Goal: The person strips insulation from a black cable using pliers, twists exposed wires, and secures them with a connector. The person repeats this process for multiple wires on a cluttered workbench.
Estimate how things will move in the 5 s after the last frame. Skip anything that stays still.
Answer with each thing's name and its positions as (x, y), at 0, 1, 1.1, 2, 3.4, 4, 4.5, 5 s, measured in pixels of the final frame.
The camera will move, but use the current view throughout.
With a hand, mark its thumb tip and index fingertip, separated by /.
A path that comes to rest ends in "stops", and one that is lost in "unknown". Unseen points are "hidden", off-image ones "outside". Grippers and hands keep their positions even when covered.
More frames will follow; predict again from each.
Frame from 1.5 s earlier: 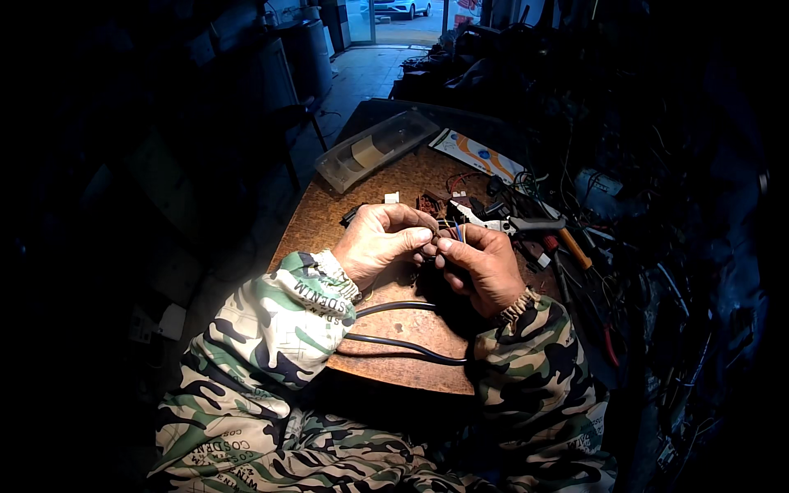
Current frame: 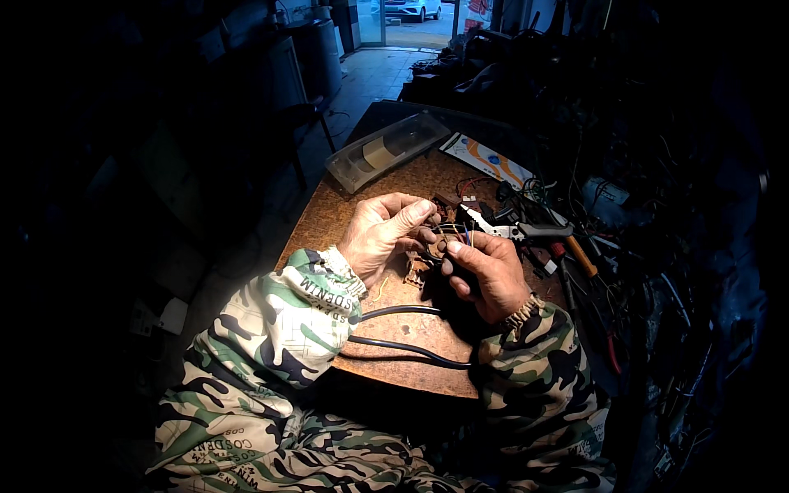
black cable with colored wire ends: (407, 308) (416, 310) (416, 311) (396, 313) (395, 314) (393, 313) (393, 305) (391, 306)
left hand: (425, 210)/(430, 208) (444, 246)/(453, 239) (443, 247)/(452, 239) (359, 244)/(362, 233) (359, 243)/(369, 235) (279, 298)/(285, 286) (310, 401)/(306, 395) (311, 404)/(311, 397)

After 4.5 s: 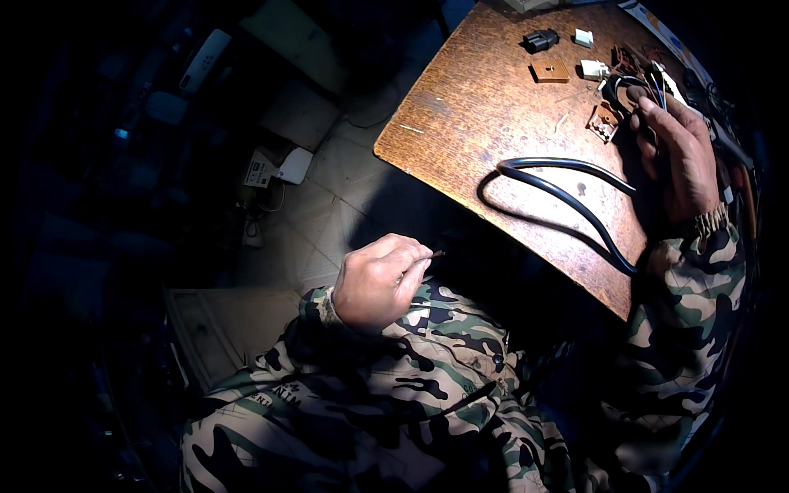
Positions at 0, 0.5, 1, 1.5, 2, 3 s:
left hand: (427, 261)/(425, 252) (427, 265)/(430, 256) (424, 270)/(425, 261) (427, 266)/(431, 259) (436, 278)/(436, 270) (553, 39)/(556, 29)
right hand: (644, 99)/(631, 99) (640, 100)/(629, 94) (640, 97)/(625, 89) (636, 101)/(621, 89) (634, 101)/(620, 93) (626, 102)/(623, 108)

